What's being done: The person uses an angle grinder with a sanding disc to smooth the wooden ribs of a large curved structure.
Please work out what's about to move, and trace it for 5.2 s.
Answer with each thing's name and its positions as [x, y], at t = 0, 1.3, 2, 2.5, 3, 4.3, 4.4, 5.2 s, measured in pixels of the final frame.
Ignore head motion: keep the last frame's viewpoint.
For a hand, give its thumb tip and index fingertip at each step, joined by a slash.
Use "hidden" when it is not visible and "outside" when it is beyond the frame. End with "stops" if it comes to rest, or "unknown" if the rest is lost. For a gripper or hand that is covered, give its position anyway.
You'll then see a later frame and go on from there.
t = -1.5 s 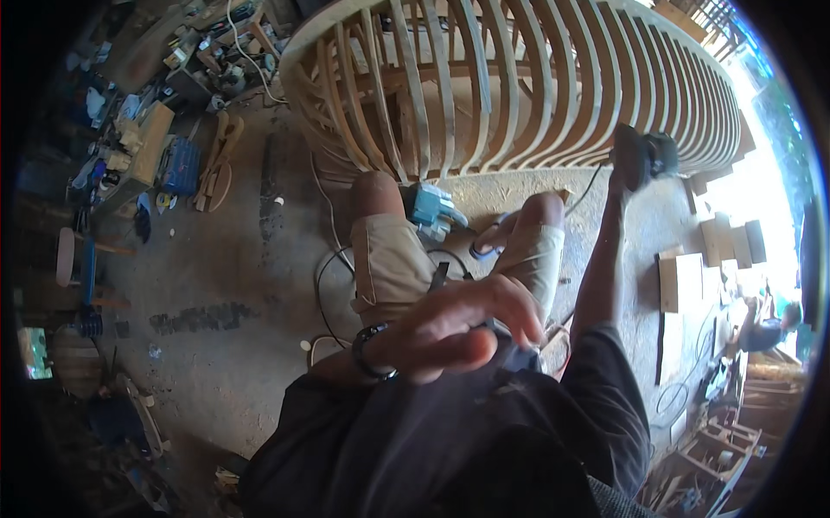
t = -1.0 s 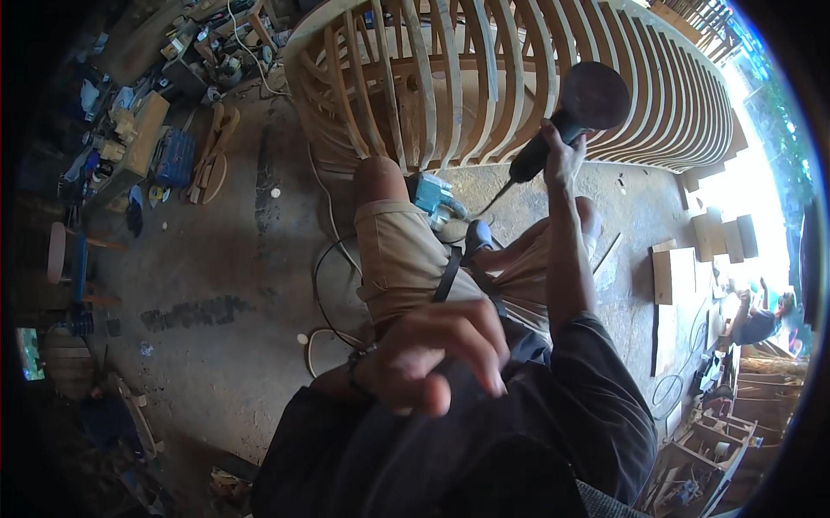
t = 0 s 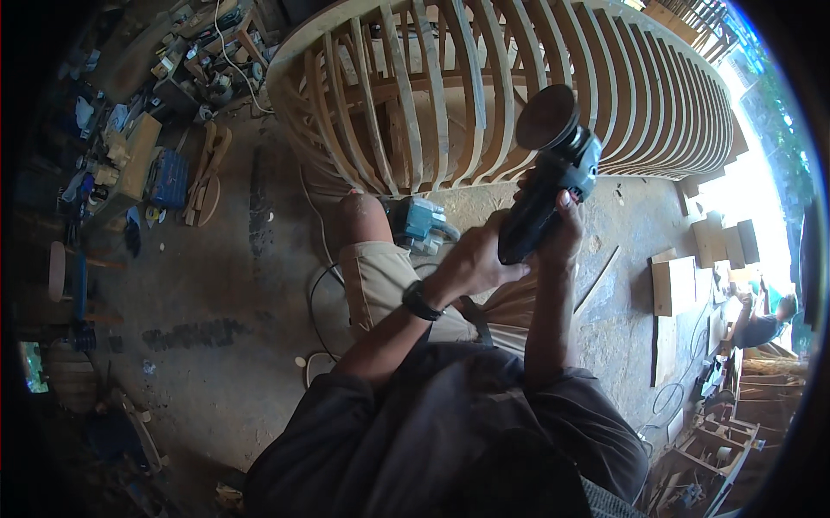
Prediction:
corded angle grinder with sanding disc: [550, 179] [495, 105] [492, 105] [504, 106] [494, 25] [493, 35] [496, 38] [505, 153]
left hand: [526, 270]/[511, 222] [491, 98]/[504, 116] [491, 94]/[499, 111] [500, 103]/[508, 124] [483, 24]/[510, 44] [489, 46]/[512, 66] [493, 53]/[515, 73] [488, 172]/[502, 179]
right hand: [563, 195]/[548, 164] [477, 111]/[518, 89] [474, 108]/[515, 89] [488, 109]/[521, 88] [488, 30]/[473, 18] [482, 32]/[469, 15] [481, 38]/[470, 21] [483, 164]/[527, 139]

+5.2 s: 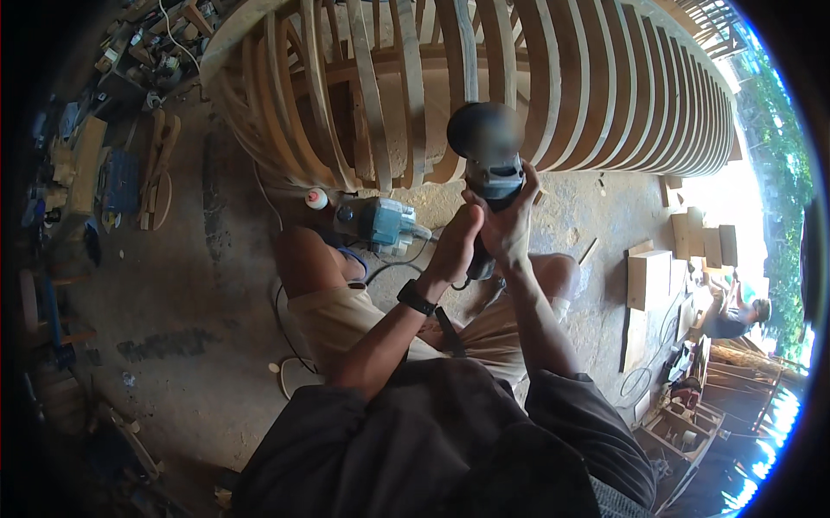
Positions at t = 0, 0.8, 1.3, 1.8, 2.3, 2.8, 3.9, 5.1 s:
corded angle grinder with sanding disc: [493, 179] [471, 208] [468, 207] [471, 219] [466, 208] [464, 209] [462, 201] [488, 215]
left hand: [471, 206]/[485, 205] [477, 227]/[467, 225] [475, 230]/[458, 220] [476, 242]/[456, 226] [472, 230]/[455, 221] [470, 230]/[455, 223] [464, 221]/[449, 228] [492, 243]/[479, 231]
right hand: [465, 194]/[521, 162] [447, 232]/[506, 202] [437, 230]/[495, 202] [439, 239]/[494, 214] [436, 230]/[491, 202] [435, 232]/[492, 204] [436, 222]/[494, 194] [460, 239]/[513, 212]

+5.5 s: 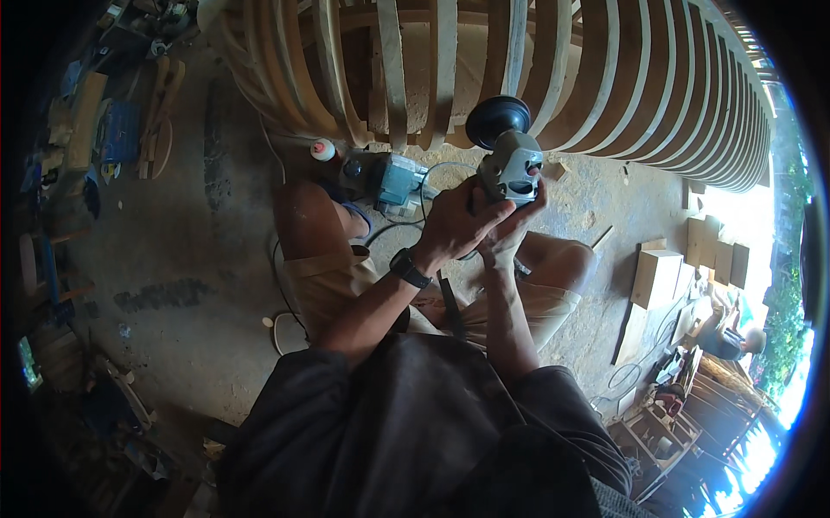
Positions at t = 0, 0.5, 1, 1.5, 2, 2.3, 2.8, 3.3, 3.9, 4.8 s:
corded angle grinder with sanding disc: [510, 175] [502, 197] [509, 167] [525, 151] [533, 116] [545, 100] [556, 63] [555, 62] [553, 55] outside
left hand: [513, 208]/[494, 186] [501, 229]/[490, 198] [504, 198]/[497, 180] [523, 184]/[513, 172] [537, 142]/[532, 146] [547, 120]/[540, 137] [564, 88]/[562, 97] [554, 194]/[548, 146] [563, 183]/[557, 135] [540, 181]/[575, 193]
right hand: [473, 194]/[538, 177] [468, 215]/[530, 198] [465, 185]/[539, 171] [484, 170]/[558, 154] [497, 139]/[569, 112] [510, 120]/[578, 93] [535, 66]/[604, 42] [519, 72]/[586, 49] [517, 63]/[588, 40] outside

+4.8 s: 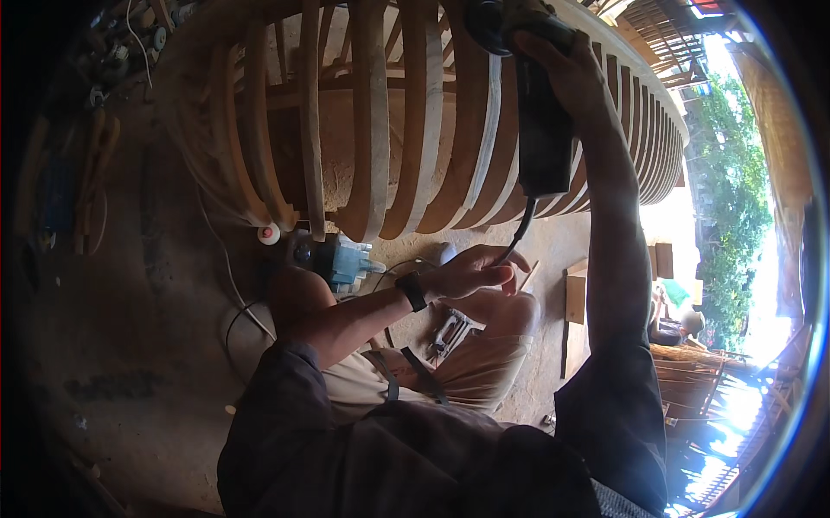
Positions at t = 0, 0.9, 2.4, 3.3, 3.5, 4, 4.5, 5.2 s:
corded angle grinder with sanding disc: [538, 78] [548, 72] [552, 78] [543, 75] [539, 104] [538, 66] [540, 92] [529, 77]
left hand: [508, 274]/[528, 269] [507, 266]/[517, 282] [510, 274]/[508, 289] [503, 253]/[518, 256] [496, 176]/[513, 178] [567, 97]/[566, 102] [568, 138]/[555, 134] [555, 111]/[551, 117]
right hand: [517, 39]/[532, 28] [524, 32]/[536, 25] [529, 37]/[539, 32] [521, 39]/[538, 34] [520, 66]/[552, 58] [517, 33]/[539, 28] [520, 65]/[545, 54] [512, 49]/[526, 33]

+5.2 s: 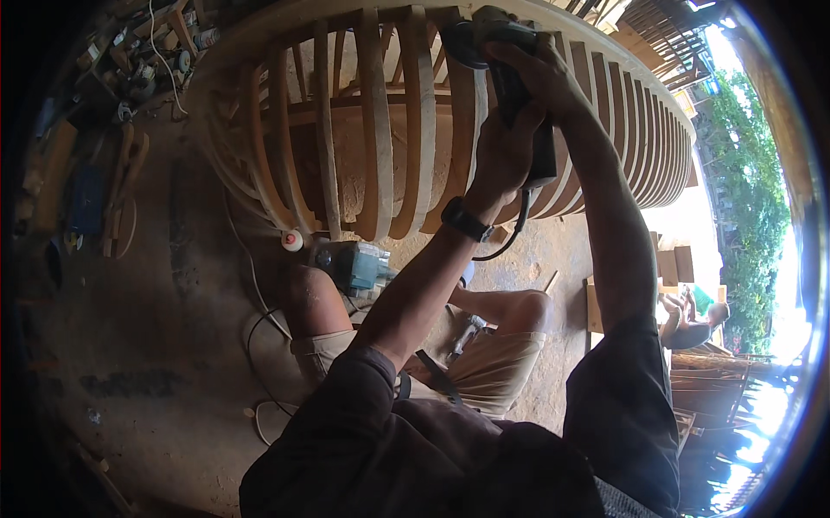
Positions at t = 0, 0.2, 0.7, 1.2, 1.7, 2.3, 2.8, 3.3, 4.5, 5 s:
corded angle grinder with sanding disc: [512, 78] [520, 105] [507, 236] [479, 203] [467, 90] [453, 61] [458, 63] [454, 71] [453, 59] [459, 24]
left hand: [535, 103]/[538, 111] [537, 138]/[535, 139] [479, 276]/[494, 260] [491, 235]/[472, 223] [457, 71]/[447, 104] [453, 35]/[439, 83] [449, 46]/[430, 90] [444, 55]/[413, 96] [452, 39]/[431, 80] outside/[449, 38]
right hand: [493, 54]/[509, 39] [497, 99]/[499, 73] [492, 241]/[534, 209] [457, 238]/[515, 206] [427, 83]/[497, 112] [419, 47]/[477, 91] [436, 44]/[493, 89] [431, 43]/[486, 95] [422, 45]/[483, 90] [414, 13]/[467, 63]

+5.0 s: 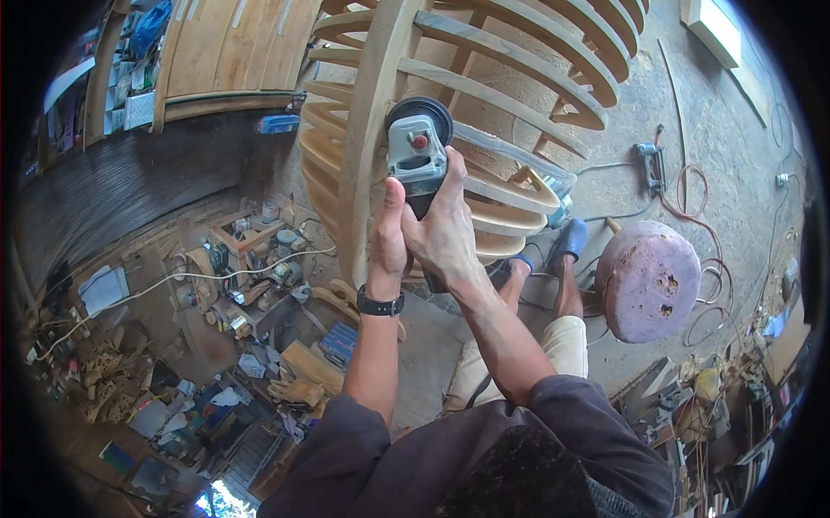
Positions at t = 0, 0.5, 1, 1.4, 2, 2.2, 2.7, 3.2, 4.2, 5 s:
corded angle grinder with sanding disc: [418, 163] [450, 177] [491, 194] [469, 175] [445, 167] [444, 163] [444, 163] [435, 163] stops
left hand: [391, 181]/[436, 187] [418, 188]/[456, 191] [480, 211]/[495, 222] [437, 191]/[471, 198] [423, 178]/[460, 205] [421, 173]/[459, 197] [425, 174]/[455, 197] [419, 172]/[451, 200] [422, 173]/[451, 203] [415, 180]/[445, 208]
right hand: [396, 200]/[456, 151] [421, 200]/[482, 160] [470, 218]/[530, 185] [438, 205]/[496, 161] [422, 192]/[482, 148] [421, 185]/[482, 145] [420, 187]/[480, 149] [416, 187]/[477, 148] [417, 185]/[476, 146] [415, 193]/[474, 152]

